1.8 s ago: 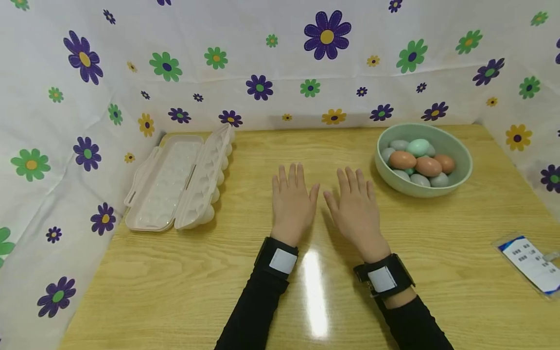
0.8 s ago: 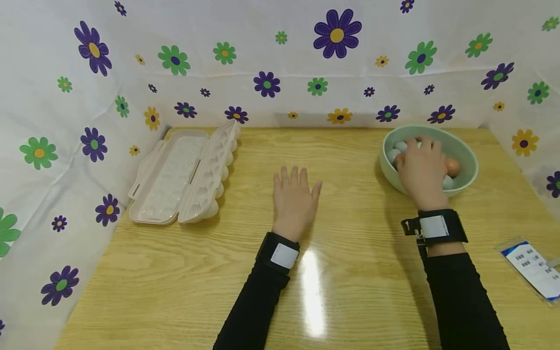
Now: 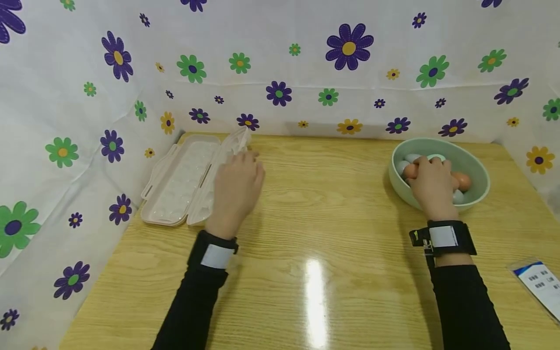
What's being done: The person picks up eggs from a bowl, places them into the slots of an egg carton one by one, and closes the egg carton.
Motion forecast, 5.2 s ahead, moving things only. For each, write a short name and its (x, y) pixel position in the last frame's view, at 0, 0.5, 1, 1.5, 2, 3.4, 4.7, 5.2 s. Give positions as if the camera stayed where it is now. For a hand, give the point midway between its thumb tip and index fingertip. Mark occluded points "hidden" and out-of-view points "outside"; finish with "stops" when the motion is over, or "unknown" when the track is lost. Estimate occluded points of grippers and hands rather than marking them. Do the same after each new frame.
white plastic egg carton: (197, 180) (197, 180) (204, 181) (233, 179) (287, 195) (347, 216) stops
left hand: (250, 159) (156, 173) (161, 177) (191, 170) (243, 183) (295, 198) stops

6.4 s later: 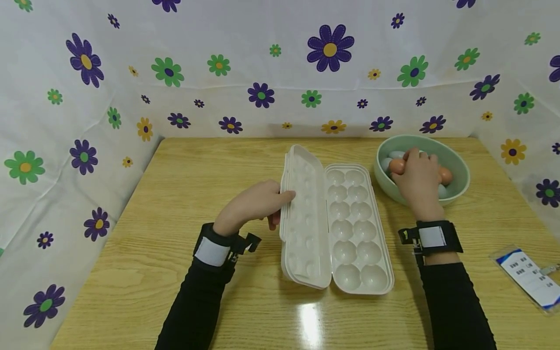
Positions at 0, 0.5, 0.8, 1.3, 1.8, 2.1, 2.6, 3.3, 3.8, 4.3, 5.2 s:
brown egg: (398, 166) (391, 153) (357, 159) (340, 172) (335, 175) stops
brown egg: (440, 174) (440, 174) (440, 174) (440, 174) (440, 174) (440, 174) (440, 174) (440, 174) (428, 175) (418, 176) (422, 174)
right hand: (384, 167) (372, 154) (342, 160) (326, 172) (322, 175) (322, 173) (322, 174) (360, 159) (400, 171) (402, 176) (406, 176)

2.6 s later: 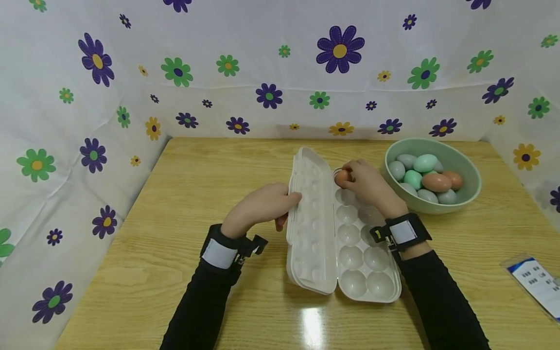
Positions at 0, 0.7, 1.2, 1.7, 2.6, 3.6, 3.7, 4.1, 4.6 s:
brown egg: (436, 182) (436, 182) (432, 181) (430, 180) (434, 178) (432, 169) (431, 169) (429, 166) (421, 163)
right hand: (329, 176) (368, 162) (409, 174) (411, 180) (415, 179) (410, 168) (409, 167) (406, 164) (398, 163)

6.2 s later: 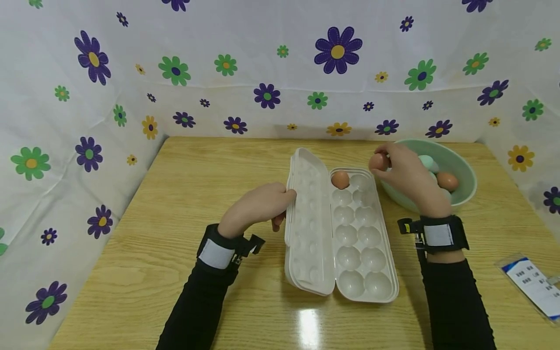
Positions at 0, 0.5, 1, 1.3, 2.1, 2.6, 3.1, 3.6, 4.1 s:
brown egg: (379, 163) (365, 169) (363, 169) (361, 170) (359, 179) stops
right hand: (360, 162) (348, 168) (344, 168) (344, 169) (343, 177) stops

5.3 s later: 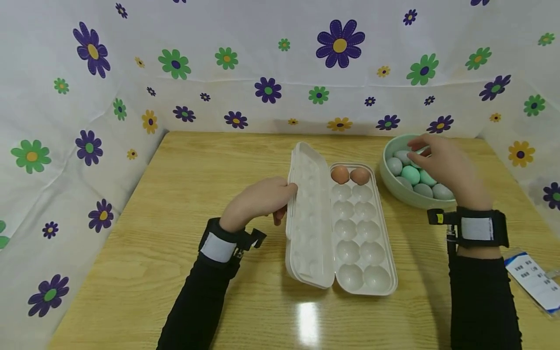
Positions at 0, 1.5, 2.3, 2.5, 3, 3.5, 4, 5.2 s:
right hand: (389, 151) (400, 160) (397, 162) (399, 161) (399, 160) (401, 157) stops

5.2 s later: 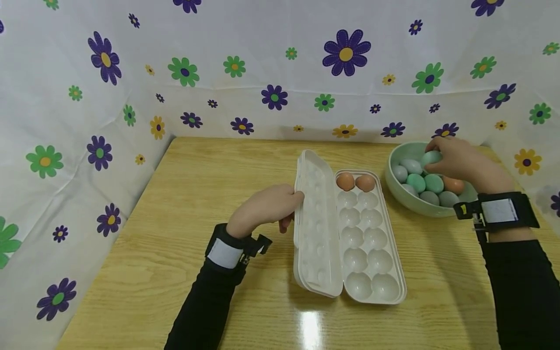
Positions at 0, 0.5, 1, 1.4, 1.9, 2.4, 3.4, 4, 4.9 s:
mint green egg: (431, 159) (432, 159) (432, 159) (429, 160) (423, 162) (412, 165) (395, 170) (382, 174) (357, 183)
right hand: (409, 161) (410, 161) (408, 161) (405, 162) (398, 164) (388, 167) (374, 170) (360, 175) (338, 183)

